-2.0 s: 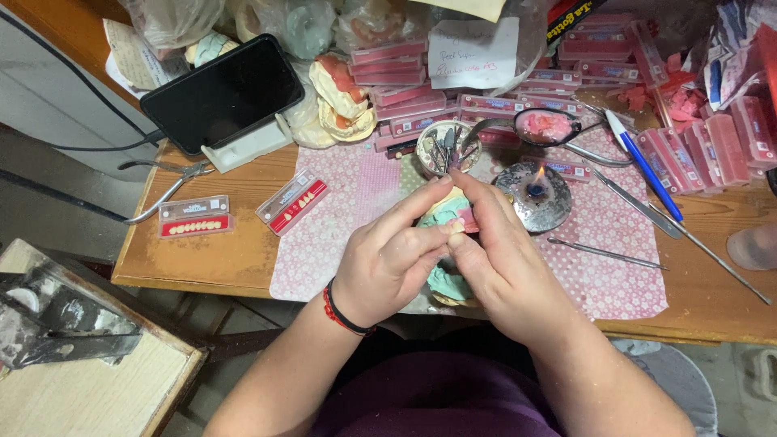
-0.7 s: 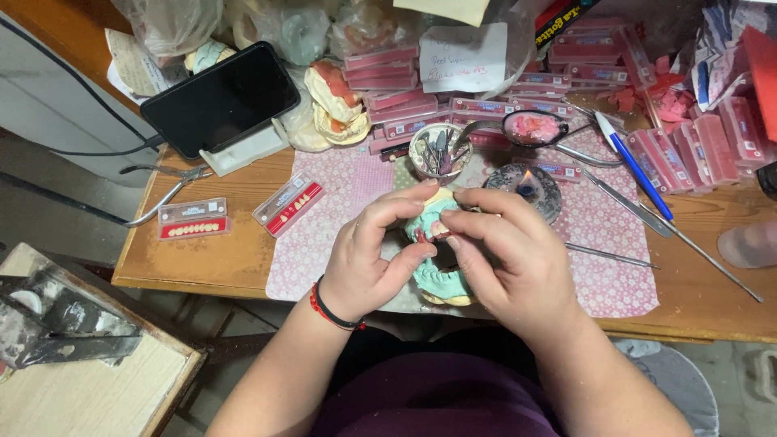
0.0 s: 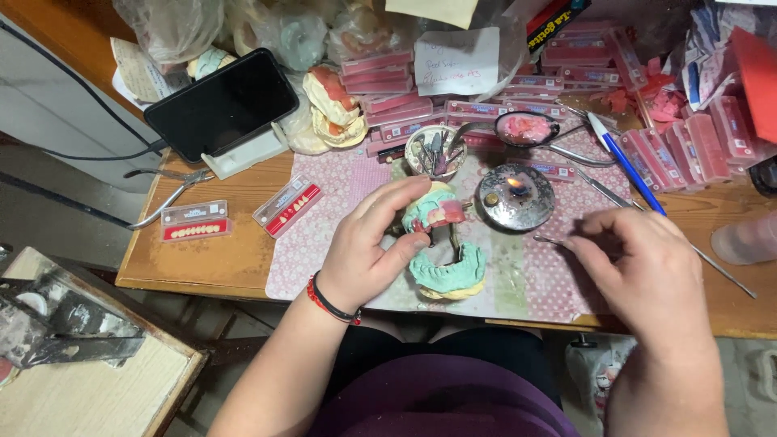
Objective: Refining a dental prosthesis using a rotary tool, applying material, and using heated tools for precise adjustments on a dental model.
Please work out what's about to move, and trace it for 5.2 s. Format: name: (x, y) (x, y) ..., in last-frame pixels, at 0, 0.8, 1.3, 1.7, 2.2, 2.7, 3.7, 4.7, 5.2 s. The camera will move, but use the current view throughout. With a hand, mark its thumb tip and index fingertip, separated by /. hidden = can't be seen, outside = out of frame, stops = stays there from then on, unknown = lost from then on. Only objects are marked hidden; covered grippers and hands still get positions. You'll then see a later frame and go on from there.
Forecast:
teal dental model on articulator: (442, 240) (443, 239) (461, 247) (456, 250) stops
metal wax carver: (568, 244) (626, 250) (580, 220) (583, 219) (585, 220) (594, 221) (549, 272) (538, 275) (531, 277)
left hand: (426, 237)/(426, 185) (460, 235)/(453, 189) (481, 231)/(476, 191) (472, 234)/(472, 191) (467, 236)/(468, 190) (472, 235)/(466, 195) stops
right hand: (569, 243)/(587, 235) (623, 286)/(607, 260) (560, 213)/(558, 193) (587, 214)/(568, 209) (585, 214)/(568, 210) (601, 220)/(576, 194) (498, 247)/(527, 259) (489, 245)/(513, 262) (485, 244)/(507, 264)

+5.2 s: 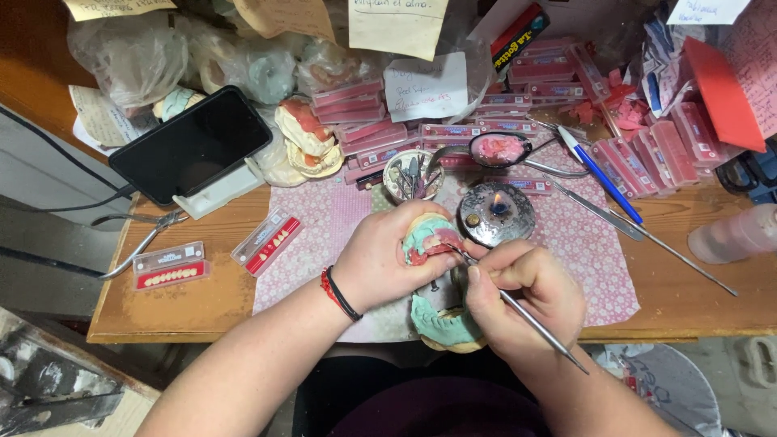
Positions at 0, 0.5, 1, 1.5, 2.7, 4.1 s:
metal wax carver: (522, 311) (515, 310) (533, 316) (502, 317) (515, 319) (606, 269)
right hand: (472, 274)/(497, 293) (474, 268)/(497, 293) (487, 279)/(511, 294) (466, 283)/(484, 299) (481, 270)/(501, 301) (545, 233)/(575, 242)

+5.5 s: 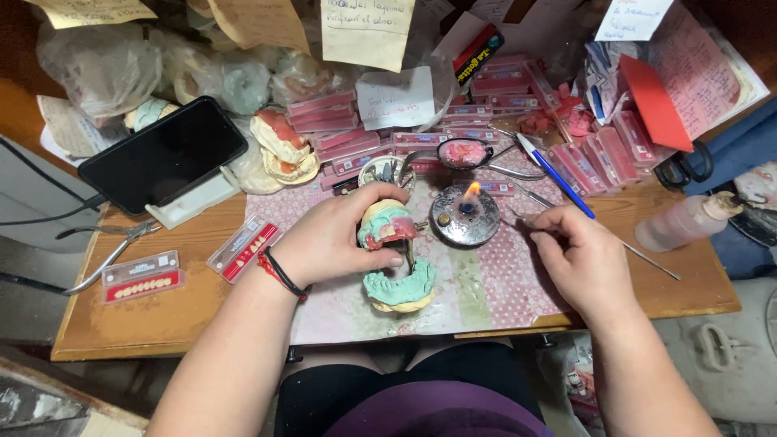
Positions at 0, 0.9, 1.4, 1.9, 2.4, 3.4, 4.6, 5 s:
metal wax carver: (552, 233) (536, 241) (536, 241) (536, 241) (536, 241) (536, 241) (536, 241) hidden
small artificial tooth: hidden hidden hidden hidden hidden (251, 266) (232, 411) outside
left hand: (398, 264)/(404, 202) (336, 196)/(360, 190) (334, 192)/(362, 189) (294, 222)/(327, 185) (147, 223)/(130, 282) (240, 273)/(241, 279) (209, 432)/(224, 413) outside
right hand: (539, 236)/(538, 229) (518, 210)/(507, 199) (528, 212)/(531, 205) (738, 374)/(743, 370) (669, 403)/(645, 366) (255, 366)/(273, 312) (238, 404)/(244, 417) outside

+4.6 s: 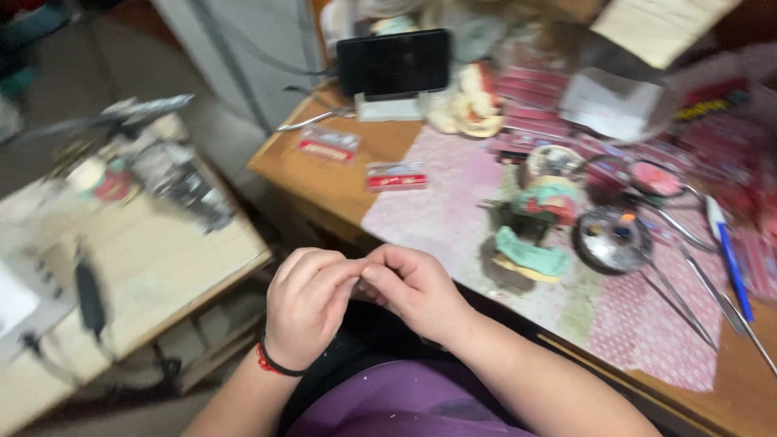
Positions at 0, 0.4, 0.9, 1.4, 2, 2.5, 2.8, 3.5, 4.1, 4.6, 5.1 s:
small artificial tooth: (363, 269) (273, 300) hidden hidden hidden (194, 304) (223, 302) (205, 308) (222, 300) (232, 298) (233, 298)
rotary handpiece with pink bur: (89, 291) (89, 291) (45, 280) (107, 316) (199, 286) (206, 306) (216, 296) (215, 307) (236, 300) (248, 296) (250, 294)
left hand: (349, 270)/(363, 265) (267, 305)/(263, 291) (134, 290)/(138, 289) (167, 339)/(162, 342) (85, 317)/(95, 314) (193, 300)/(189, 301) (218, 305)/(213, 300) (211, 306)/(203, 300) (227, 300)/(220, 295) (235, 299)/(229, 295) (235, 298)/(230, 297)
right hand: (366, 268)/(362, 282) (282, 295)/(285, 300) (252, 295)/(205, 266) (156, 281)/(170, 285) (227, 249)/(226, 280) (223, 309)/(216, 309) (228, 301)/(238, 309) (223, 317)/(252, 314) (233, 311)/(270, 308) (244, 305)/(274, 303) (246, 304)/(276, 301)

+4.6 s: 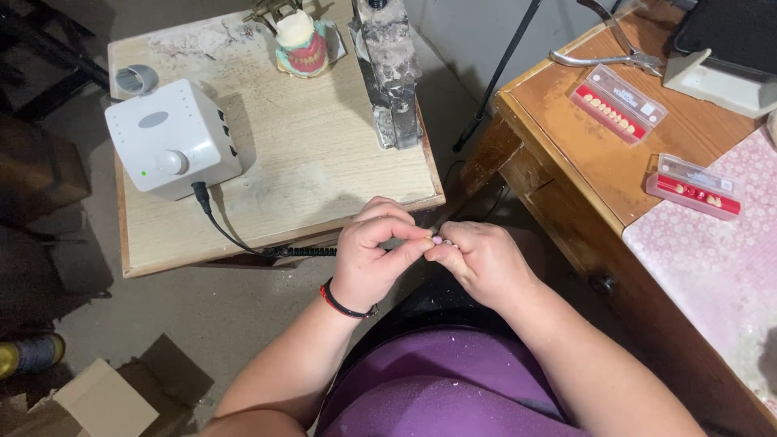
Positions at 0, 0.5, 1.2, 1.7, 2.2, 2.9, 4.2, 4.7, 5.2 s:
small artificial tooth: (430, 238) (430, 238) (429, 242) (431, 240) (431, 241) (434, 244) (432, 254) stops
left hand: (433, 241)/(428, 234) (433, 240)/(426, 235) (432, 242)/(425, 239) (435, 242)/(430, 238) (435, 242)/(428, 240) (437, 245)/(428, 242) (435, 251)/(427, 249) stops
right hand: (426, 245)/(445, 252) (428, 245)/(447, 251) (428, 249)/(449, 253) (433, 248)/(446, 264) (430, 245)/(451, 262) (434, 245)/(455, 258) (429, 260)/(450, 260) (428, 258)/(449, 264) (429, 254)/(454, 266)

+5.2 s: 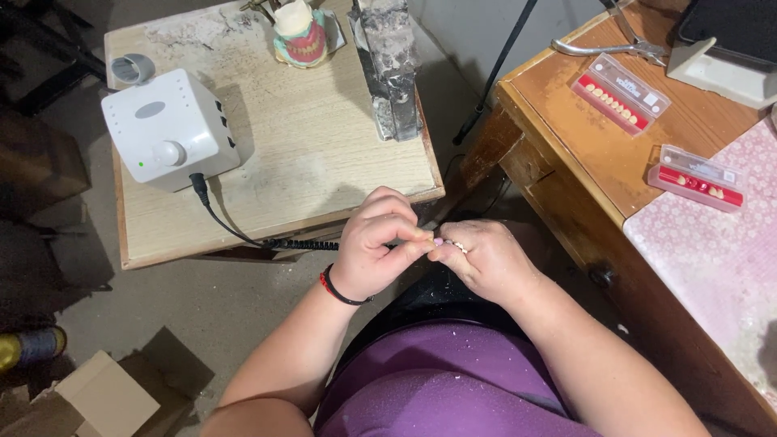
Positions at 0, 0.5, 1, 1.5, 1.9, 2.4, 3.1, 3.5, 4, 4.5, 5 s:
small artificial tooth: (432, 242) (435, 241) (433, 237) (432, 241) (435, 246) (434, 247) (434, 246) (445, 246) (457, 245) (451, 262) (451, 248)
rotary handpiece with pink bur: (466, 251) (467, 250) (468, 249) (467, 251) (468, 252) (468, 253) (469, 257) (486, 253) (486, 251) (483, 261) (488, 253)
left hand: (434, 240)/(429, 239) (439, 242)/(432, 240) (435, 238)/(432, 232) (435, 239)/(430, 236) (438, 246)/(428, 245) (437, 247)/(429, 246) (437, 246)/(430, 242) (446, 249)/(436, 246) (457, 257)/(449, 247) (447, 257)/(454, 254) (452, 253)/(444, 248)
right hand: (428, 245)/(453, 257) (431, 247)/(452, 247) (430, 242)/(454, 257) (429, 241)/(453, 254) (429, 254)/(454, 255) (428, 255)/(450, 252) (429, 250)/(444, 255) (441, 244)/(439, 242) (457, 245)/(451, 238) (450, 257)/(449, 257) (448, 246)/(445, 254)

